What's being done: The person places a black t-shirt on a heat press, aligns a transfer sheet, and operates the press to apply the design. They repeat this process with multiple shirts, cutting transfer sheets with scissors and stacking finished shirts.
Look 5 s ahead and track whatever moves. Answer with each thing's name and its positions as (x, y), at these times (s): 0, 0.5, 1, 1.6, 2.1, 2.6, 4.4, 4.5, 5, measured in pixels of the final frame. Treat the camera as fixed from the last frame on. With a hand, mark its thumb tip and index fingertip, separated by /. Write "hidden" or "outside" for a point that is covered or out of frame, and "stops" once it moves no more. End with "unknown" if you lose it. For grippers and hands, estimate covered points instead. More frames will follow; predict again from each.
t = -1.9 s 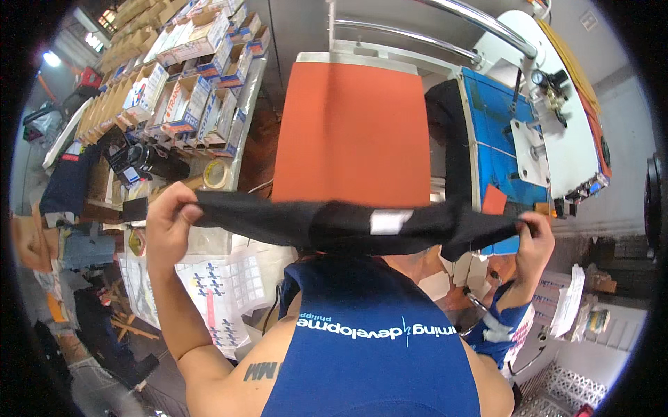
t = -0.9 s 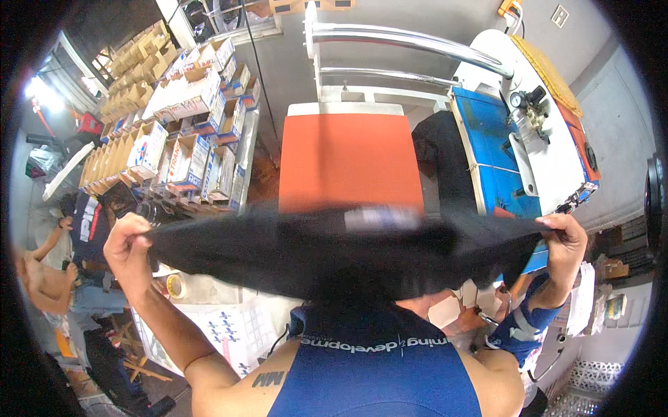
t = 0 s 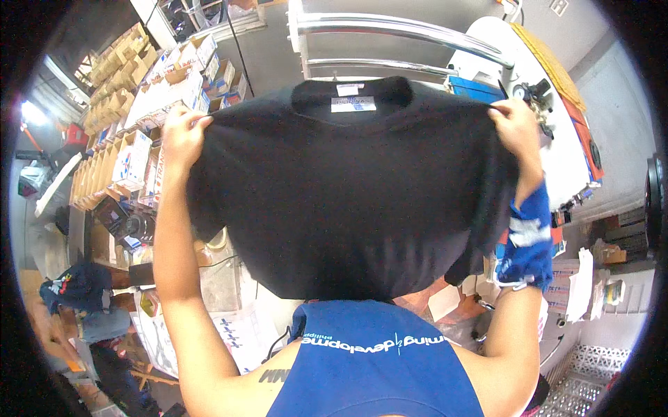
black t-shirt: (350, 193) (344, 189) (344, 189) (343, 186) (345, 193) (345, 198) (347, 213) (348, 214) (345, 192)
left hand: (205, 120)/(202, 118) (247, 105)/(246, 107) (310, 116)/(310, 110) (271, 106)/(266, 110) (330, 122)/(325, 112) (263, 250)/(275, 246) (233, 271)/(239, 264) (243, 270)/(249, 264) (255, 190)/(282, 196)
right hand: (495, 112)/(494, 105) (428, 102)/(429, 99) (367, 112)/(371, 103) (400, 101)/(403, 102) (349, 125)/(358, 114) (431, 235)/(416, 237) (447, 252)/(441, 252) (443, 252)/(436, 252) (429, 183)/(407, 188)

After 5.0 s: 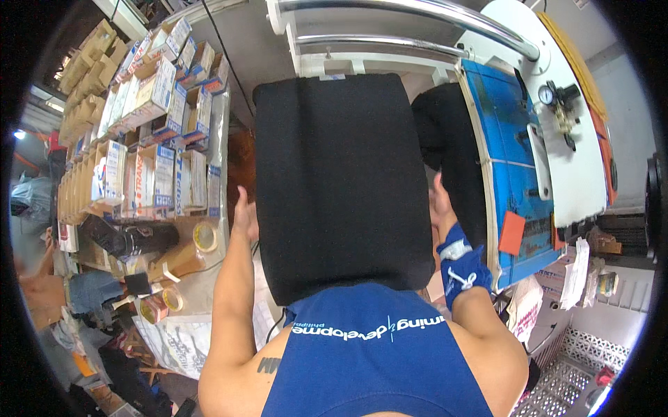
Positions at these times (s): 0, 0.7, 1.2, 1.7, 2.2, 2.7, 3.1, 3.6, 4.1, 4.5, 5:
black t-shirt: (342, 182) (332, 188) (340, 181) (341, 185) (337, 180) (335, 198) (347, 184) (350, 188) stops
transfer sheet with small logos: (179, 344) (179, 344) (179, 344) (179, 344) (179, 344) (179, 344) (179, 344) (179, 344) (209, 358) (211, 355) (184, 364)
left hand: (244, 187)/(274, 191) (233, 141)/(239, 141) (234, 136)/(244, 133) (269, 241)/(278, 243) (259, 262)/(265, 262) (276, 317)/(275, 315) (249, 338)/(247, 334) (239, 365)/(244, 380) (253, 364)/(262, 374) (256, 365)/(265, 366) (182, 383)/(177, 378)
right hand: (435, 176)/(410, 180) (444, 137)/(430, 152) (443, 129)/(424, 142) (430, 229)/(418, 230) (416, 176)/(420, 170) (316, 101)/(331, 93) (323, 91)/(336, 84) (457, 84)/(456, 74) (540, 98)/(541, 89) (556, 101)/(558, 91) (583, 107)/(586, 95)

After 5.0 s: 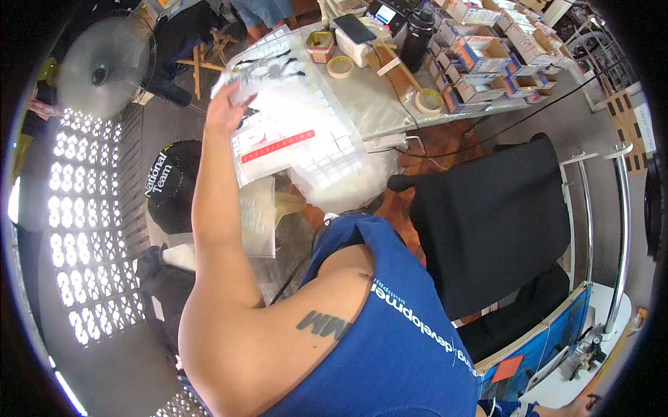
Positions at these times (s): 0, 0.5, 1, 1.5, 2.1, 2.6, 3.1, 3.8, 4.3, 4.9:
transfer sheet with small logos: (266, 83) (465, 110) (477, 178) (491, 201) (498, 200) (493, 195) (503, 240) (499, 249) (506, 250) (470, 199)
National Team lettering transfer piece: hidden hidden hidden hidden hidden hidden (481, 167) (221, 185) (232, 199) (247, 186)
black-handled scissors: hidden (574, 387) (452, 300) (427, 261) (448, 241) (456, 232) (502, 209) (514, 238) (511, 236) (507, 232)
left hand: (236, 82)/(238, 77) (552, 122)/(551, 132) (476, 226)/(491, 206) (473, 181)/(486, 170) (459, 218)/(474, 212) (461, 213)/(469, 215) (438, 224)/(446, 224) (209, 235)/(207, 235) (258, 251)/(257, 251) (300, 200)/(301, 196)
right hand: (591, 379)/(596, 378) (574, 385)/(583, 384) (445, 306)/(463, 300) (418, 271)/(422, 261) (442, 238)/(447, 235) (455, 228)/(459, 226) (505, 204)/(506, 202) (506, 229)/(523, 237) (509, 232)/(517, 244) (494, 231)/(513, 225)

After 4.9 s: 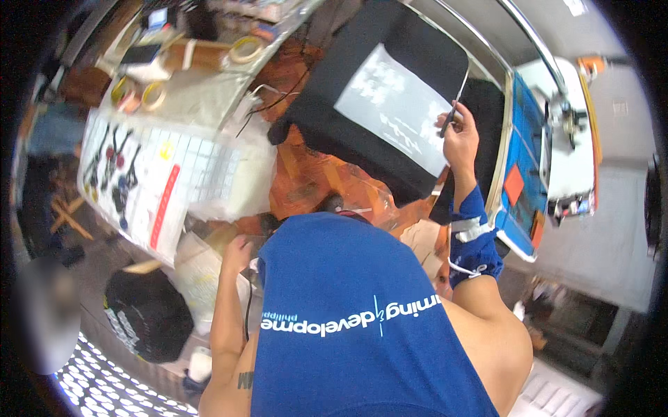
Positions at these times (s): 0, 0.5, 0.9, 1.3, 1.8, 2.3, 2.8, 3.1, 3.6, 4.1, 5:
transfer sheet with small logos: (397, 109) (402, 109) (402, 112) (402, 110) (404, 113) (415, 121) (421, 124) (420, 124) (421, 126) (421, 136) (419, 134)
black-handled scissors: (453, 113) (418, 194) (402, 184) (401, 181) (404, 177) (400, 184) (396, 181) (392, 182) (393, 175) stops
left hand: (253, 245)/(249, 240) (396, 148)/(405, 145) (396, 147)/(406, 146) (396, 146)/(405, 146) (396, 147)/(407, 147) (399, 145)/(395, 121) (390, 141)/(396, 139) (394, 147)/(398, 144) (400, 154)/(402, 150) (388, 137)/(390, 135) (387, 139)/(391, 136)
right hand: (442, 120)/(454, 103) (410, 208)/(416, 192) (394, 188)/(398, 179) (396, 184)/(399, 175) (398, 180)/(402, 171) (400, 190)/(396, 182) (394, 189)/(391, 178) (391, 184)/(388, 176) (392, 175)/(388, 168) (394, 177)/(390, 170) (389, 178)/(389, 171)

